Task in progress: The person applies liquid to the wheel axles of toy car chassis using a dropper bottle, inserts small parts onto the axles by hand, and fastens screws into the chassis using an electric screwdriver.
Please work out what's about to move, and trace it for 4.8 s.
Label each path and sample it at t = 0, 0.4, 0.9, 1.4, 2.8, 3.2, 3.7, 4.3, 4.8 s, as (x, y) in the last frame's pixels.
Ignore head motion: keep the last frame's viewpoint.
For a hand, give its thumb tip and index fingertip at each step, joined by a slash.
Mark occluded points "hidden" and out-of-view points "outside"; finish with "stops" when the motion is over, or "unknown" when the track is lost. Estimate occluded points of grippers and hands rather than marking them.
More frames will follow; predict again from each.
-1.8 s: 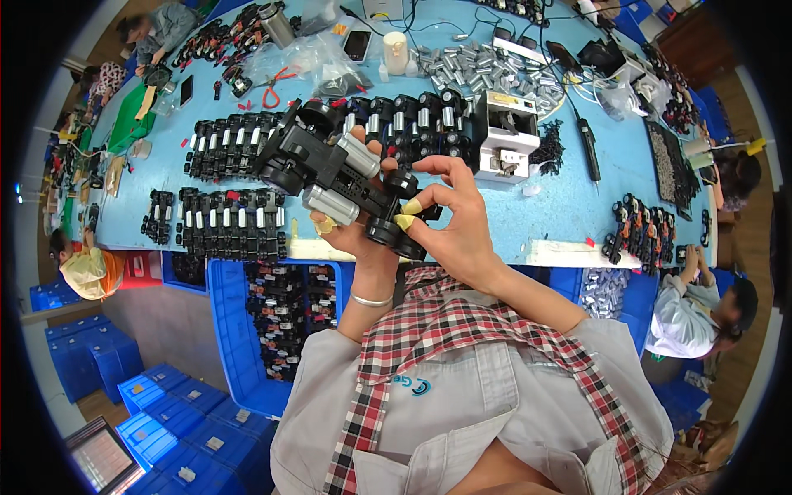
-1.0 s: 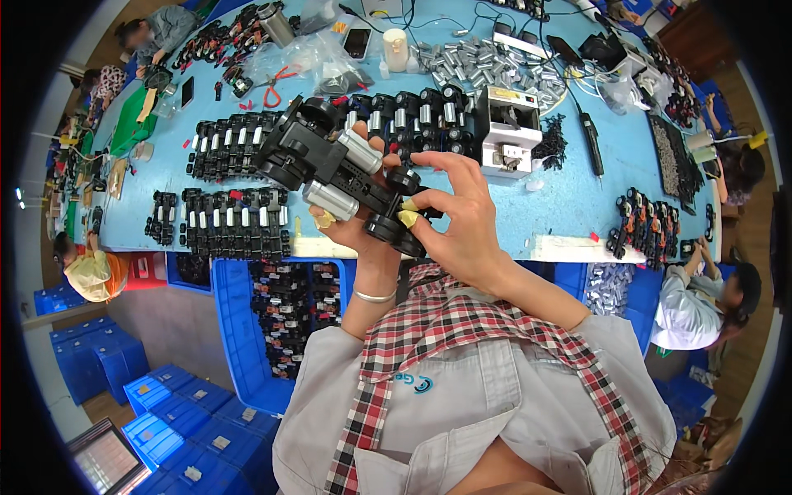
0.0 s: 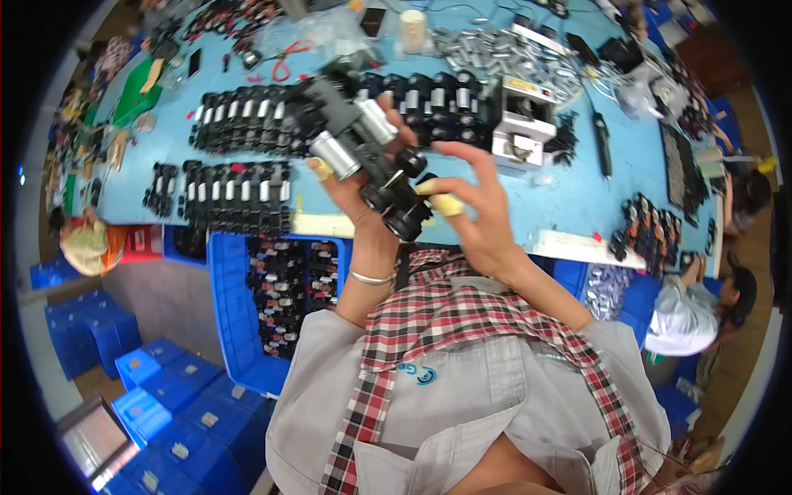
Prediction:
black toy truck chassis with silver tanks: (359, 148) (314, 194) (299, 190) hidden (299, 199) stops
black toy truck chassis with orange circuit board: (627, 228) (627, 228) (627, 228) (627, 228) (498, 278) (496, 262) (499, 267) (487, 285) (489, 282)
black electric screwdriver: (603, 144) (603, 144) (603, 144) (603, 144) (603, 144) (603, 144) (610, 143) (566, 121) (544, 175)
small white dropper bottle: (543, 178) (543, 178) (543, 178) (543, 178) (543, 178) (547, 161) stops
left hand: (307, 164)/(372, 107) (309, 190)/(315, 193) (302, 191)/(283, 186) (458, 271)/(458, 264) (517, 266)/(521, 242) (494, 236)/(493, 220) (502, 244)/(501, 229) (492, 258)/(481, 226) (495, 255)/(483, 219)
right hand: (442, 203)/(434, 188) (516, 215)/(511, 210) (569, 235)/(574, 229) (601, 263)/(611, 257) (521, 258)/(515, 250) (538, 172)/(545, 162) (603, 134)/(611, 132) (540, 121)/(545, 117) (534, 159)/(532, 163)

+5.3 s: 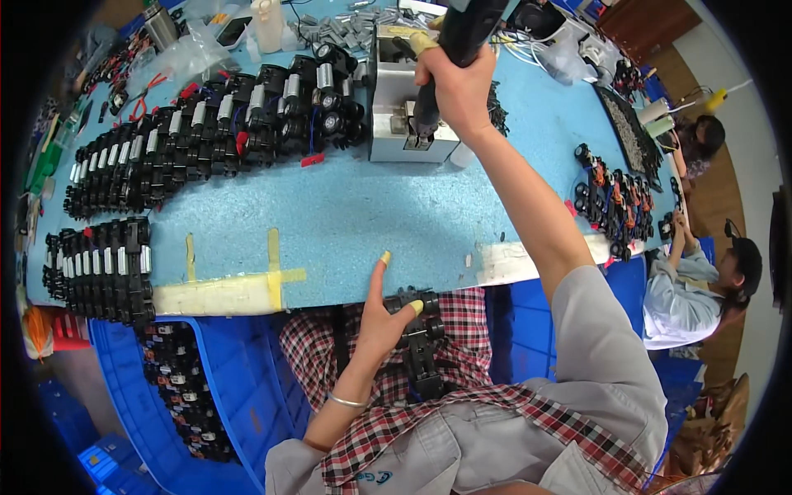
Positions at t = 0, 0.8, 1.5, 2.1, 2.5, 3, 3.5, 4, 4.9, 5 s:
black toy truck chassis with orange circuit board: (420, 343) (422, 345) (420, 341) (423, 343) (419, 345) (426, 341) (192, 242) (194, 267) stops
black toy truck chassis with orange circuit board: (592, 186) (592, 186) (592, 186) (592, 186) (592, 186) (592, 186) (592, 186) (592, 186) (424, 317) (382, 324)
black electric screwdriver: (455, 52) (470, 240) (499, 58) (469, 196) (444, 221) (447, 244) (549, 207) (522, 270) (645, 155) (552, 83)
left hand: (417, 307)/(385, 261) (419, 306)/(388, 259) (417, 307)/(384, 259) (419, 304)/(381, 260) (416, 303)/(376, 260) (425, 301)/(383, 254) (208, 292)/(198, 267) (475, 236)/(485, 211) (379, 310)/(331, 256) (343, 296)/(311, 258)
right hand: (423, 50)/(427, 39) (410, 272)/(423, 224) (467, 55)/(468, 60) (414, 224)/(419, 186) (384, 272)/(391, 221) (394, 279)/(401, 226) (554, 189)/(535, 173) (502, 309)/(496, 278) (630, 146)/(609, 107) (523, 63)/(517, 53)

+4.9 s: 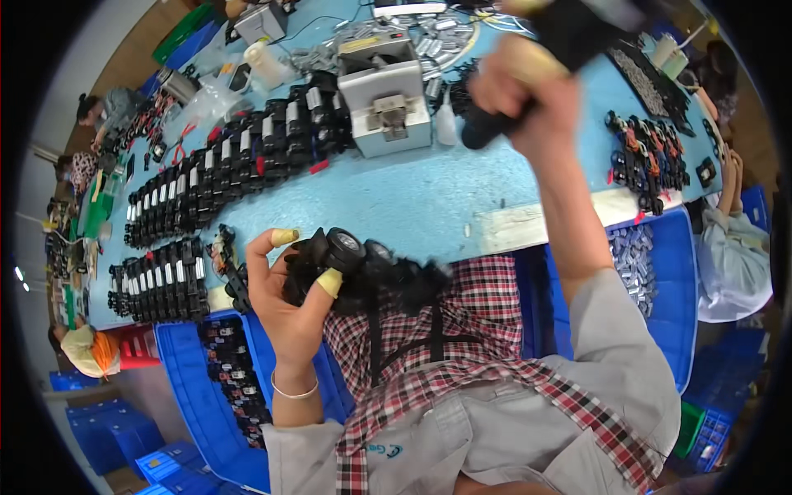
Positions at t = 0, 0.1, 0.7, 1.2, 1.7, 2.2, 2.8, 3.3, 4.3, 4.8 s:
black toy truck chassis with orange circuit board: (365, 272) (359, 289) (440, 315) (436, 315) (437, 315) (434, 313) (434, 312) (435, 318) (260, 256) (260, 256)
black electric screwdriver: (551, 59) (440, 39) (402, 50) (420, 174) (425, 195) (389, 51) (401, 174) (395, 205) (525, 168) (506, 160)
left hand: (339, 272)/(297, 233) (328, 270)/(304, 242) (434, 280)/(410, 243) (425, 279)/(403, 241) (428, 280)/(410, 246) (427, 280)/(403, 245) (426, 278)/(406, 244) (429, 276)/(406, 242) (363, 276)/(356, 256) (620, 179)/(623, 174)
right hand: (523, 58)/(494, 33) (406, 36)/(407, 29) (385, 61)/(388, 63) (381, 215)/(380, 179) (377, 248)/(380, 209) (371, 52)/(375, 52) (361, 224)/(362, 191) (349, 260)/(357, 229) (537, 160)/(527, 159) (504, 166)/(489, 161)

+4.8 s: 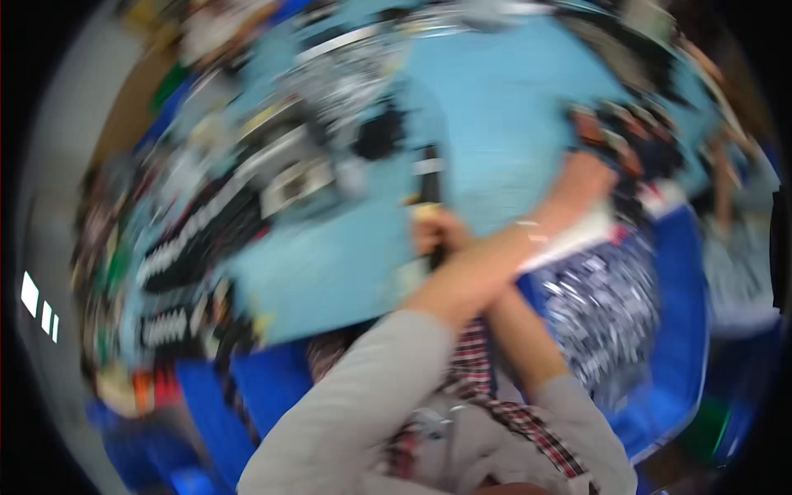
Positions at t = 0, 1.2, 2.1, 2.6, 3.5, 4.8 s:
black toy truck chassis with orange circuit board: (600, 155) (368, 369) (367, 370) (366, 372) (361, 366) (361, 366)
black electric screwdriver: (429, 204) (256, 131) (299, 266) (316, 290) (279, 233) (231, 147)
left hand: (595, 185)/(599, 178) (371, 335)/(355, 301) (370, 333)/(354, 298) (375, 336)/(356, 299) (365, 334)/(354, 299) (364, 332)/(349, 297)
right hand: (424, 214)/(413, 209) (242, 148)/(241, 132) (286, 310)/(285, 272) (298, 324)/(309, 285) (266, 240)/(266, 232) (216, 162)/(230, 154)

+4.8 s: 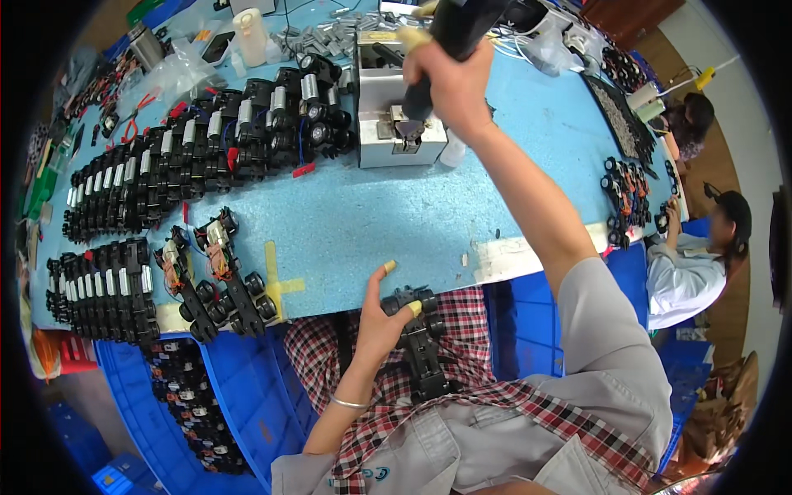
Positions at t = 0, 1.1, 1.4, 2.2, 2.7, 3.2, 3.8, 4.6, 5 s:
black toy truck chassis with orange circuit board: (422, 344) (423, 347) (421, 342) (279, 240) (280, 247) (280, 255) stops
black toy truck chassis with orange circuit board: (618, 202) (618, 202) (618, 202) (618, 202) (593, 222) (575, 231) (434, 341) stops
black electric screwdriver: (448, 43) (448, 247) (442, 249) (537, 210) (524, 205) (518, 211) (455, 46) (468, 222) (478, 240)
left hand: (419, 306)/(394, 267) (426, 309)/(398, 269) (425, 302)/(397, 262) (309, 302)/(307, 273) (584, 259)/(596, 251) (561, 251)/(579, 201) (428, 304)/(407, 272) (427, 311)/(400, 268) (430, 307)/(400, 263)
right hand: (411, 40)/(423, 46) (395, 294)/(404, 253) (388, 291)/(402, 248) (528, 194)/(517, 197) (520, 200)/(513, 207) (519, 193)/(510, 194) (423, 45)/(427, 40) (411, 271)/(416, 223) (412, 289)/(423, 250)

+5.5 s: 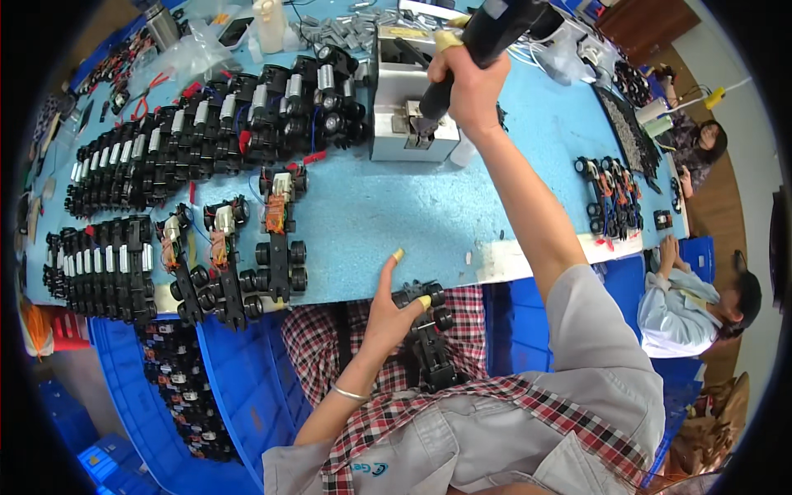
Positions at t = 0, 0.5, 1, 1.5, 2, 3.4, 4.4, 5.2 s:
black electric screwdriver: (474, 52) (465, 180) (463, 212) (484, 195) (516, 39) (452, 57) (480, 115) (590, 144)
right hand: (441, 51)/(445, 38) (424, 199)/(419, 174) (400, 259)/(407, 213) (437, 218)/(429, 185) (515, 8)/outside (410, 63)/(422, 63) (439, 121)/(446, 106) (575, 129)/(574, 126)

